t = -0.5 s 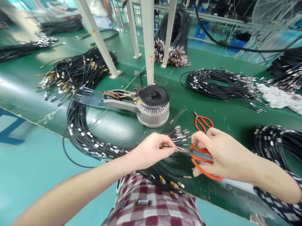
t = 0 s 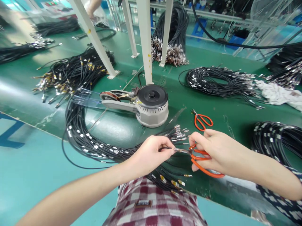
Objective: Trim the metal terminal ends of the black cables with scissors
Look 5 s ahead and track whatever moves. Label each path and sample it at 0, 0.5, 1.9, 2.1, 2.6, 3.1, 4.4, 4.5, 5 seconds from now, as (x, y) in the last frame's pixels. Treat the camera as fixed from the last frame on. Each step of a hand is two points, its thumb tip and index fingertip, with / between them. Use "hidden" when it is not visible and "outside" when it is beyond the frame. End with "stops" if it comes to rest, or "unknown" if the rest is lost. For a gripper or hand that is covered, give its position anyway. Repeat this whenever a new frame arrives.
orange-handled scissors: (201, 159) (202, 160) (206, 154) (207, 159) (205, 162) (203, 164) (203, 168) stops
black cable with metal terminal: (174, 149) (174, 149) (175, 146) (175, 148) (175, 155) (175, 156) (176, 161) stops
left hand: (174, 152)/(175, 155) (175, 151)/(175, 153) (174, 147)/(176, 151) (173, 148)/(176, 151) (174, 153)/(177, 157) (173, 155)/(177, 159) (173, 158)/(178, 161) stops
right hand: (193, 160)/(195, 151) (191, 166)/(195, 149) (194, 158)/(198, 141) (196, 159)/(199, 147) (197, 158)/(199, 153) (196, 162)/(197, 157) (196, 158)/(194, 161) (196, 160)/(194, 161) (194, 160)/(192, 161)

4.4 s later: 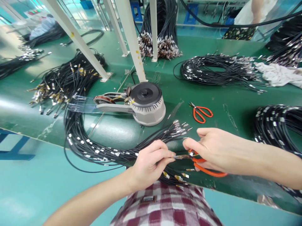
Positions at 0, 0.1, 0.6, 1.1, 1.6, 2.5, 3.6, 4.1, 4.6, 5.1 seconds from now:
orange-handled scissors: (201, 162) (201, 162) (200, 162) (213, 132) stops
black cable with metal terminal: (175, 157) (175, 157) (174, 157) (166, 139) (166, 149) (159, 150) (159, 148) (159, 147) (159, 148) (160, 151)
left hand: (172, 155)/(177, 157) (171, 155)/(176, 157) (172, 155)/(176, 157) (161, 141)/(168, 140) (169, 151)/(170, 156) (164, 153)/(163, 144) (162, 151)/(163, 145) (164, 151)/(158, 152) (163, 150)/(159, 154) (163, 153)/(161, 159)
right hand: (195, 151)/(193, 155) (196, 154)/(194, 155) (193, 154)/(192, 155) (210, 132)/(211, 122) (204, 138)/(199, 136) (162, 151)/(165, 153) (159, 148)/(163, 152) (162, 146)/(162, 150) (161, 145)/(163, 152) (159, 149)/(163, 152)

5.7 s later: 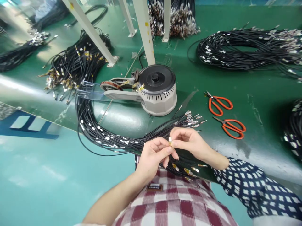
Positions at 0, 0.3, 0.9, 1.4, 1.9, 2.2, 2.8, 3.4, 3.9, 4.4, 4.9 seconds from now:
orange-handled scissors: (231, 127) (231, 127) (231, 127) (231, 127) (231, 127) (231, 127) (231, 127) (259, 171) (251, 189) (248, 194) (247, 196)
black cable with metal terminal: (170, 142) (170, 143) (167, 142) (195, 175) hidden hidden hidden hidden hidden hidden hidden
black cable with metal terminal: hidden hidden (212, 154) (216, 141) (202, 162) (194, 178) (213, 137) (227, 165) (222, 171) (220, 175) (220, 178)
left hand: (174, 147)/(169, 150) (172, 147)/(171, 151) (174, 148)/(171, 153) (197, 189)/(192, 178) (186, 186)/(186, 188) (189, 192)/(182, 190) (206, 139)/(207, 138) (223, 166)/(226, 166) (217, 170)/(220, 171) (216, 173)/(219, 176) (216, 175)/(219, 179)
right hand: (171, 143)/(172, 143) (170, 144)/(172, 145) (207, 131)/(205, 132) (222, 139)/(221, 141) (209, 161)/(210, 163) (197, 132)/(198, 133) (221, 131)/(221, 125) (251, 174)/(238, 168) (244, 183)/(265, 195) (242, 183)/(261, 199) (245, 188)/(263, 204)

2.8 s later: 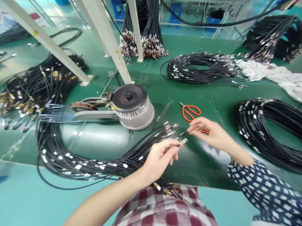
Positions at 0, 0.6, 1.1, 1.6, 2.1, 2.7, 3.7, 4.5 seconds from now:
orange-handled scissors: (205, 131) (221, 165) (220, 184) (218, 189) (217, 191) (216, 191) (214, 190) (222, 178)
black cable with metal terminal: (182, 143) (197, 167) (195, 173) (193, 177) (192, 180) (193, 180) (193, 178) (198, 166)
left hand: (178, 146)/(181, 144) (195, 168)/(198, 167) (192, 173)/(194, 173) (191, 176)/(193, 178) (191, 178)/(193, 181) (192, 179)/(194, 182) (190, 177)/(194, 180) (188, 165)/(197, 165)
right hand: (192, 135)/(192, 130) (215, 170)/(208, 166) (215, 179)/(229, 186) (214, 179)/(228, 191) (216, 184)/(229, 195) (213, 183)/(226, 192) (207, 187)/(223, 192) (210, 177)/(230, 186)

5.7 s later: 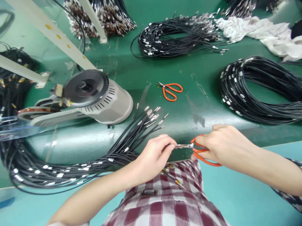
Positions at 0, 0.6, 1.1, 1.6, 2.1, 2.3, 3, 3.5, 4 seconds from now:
orange-handled scissors: (200, 149) (199, 151) (200, 154) (201, 156) (201, 155) (201, 154) (198, 130) (195, 115) (195, 115)
black cable with metal terminal: (176, 146) (175, 146) (175, 147) (175, 149) (176, 150) (177, 150) (157, 127) (139, 130) (135, 139)
left hand: (174, 145)/(177, 151) (172, 145)/(177, 150) (171, 144)/(176, 149) (171, 148)/(177, 152) (172, 148)/(177, 153) (172, 148)/(177, 153) (157, 129)/(160, 130) (146, 135)/(140, 136) (138, 142)/(139, 142)
right hand: (195, 147)/(208, 150) (194, 150)/(207, 150) (190, 151)/(206, 152) (193, 155)/(209, 154) (193, 152)/(210, 157) (193, 151)/(207, 152) unknown

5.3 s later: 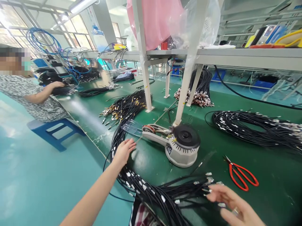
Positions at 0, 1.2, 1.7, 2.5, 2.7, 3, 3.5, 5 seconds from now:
clear plastic tape dispenser lid: (133, 129) (160, 121) (167, 128) stops
small piece of yellow tape: hidden (170, 136) (194, 147) (198, 164) (197, 172) (197, 186) (197, 190) (205, 212)
left hand: (136, 138)/(135, 137) (148, 121)/(152, 119) (154, 128)/(160, 125) (172, 151)/(176, 151) (190, 171)/(194, 185) (195, 176)/(196, 195) (200, 188)/(194, 194) (204, 211)/(198, 214)
right hand: (223, 202)/(212, 186) (175, 136)/(175, 140) (198, 146)/(196, 149) (202, 161)/(199, 166) (204, 171)/(197, 174) (208, 190)/(199, 188) (213, 189)/(206, 187) (210, 211)/(206, 203)

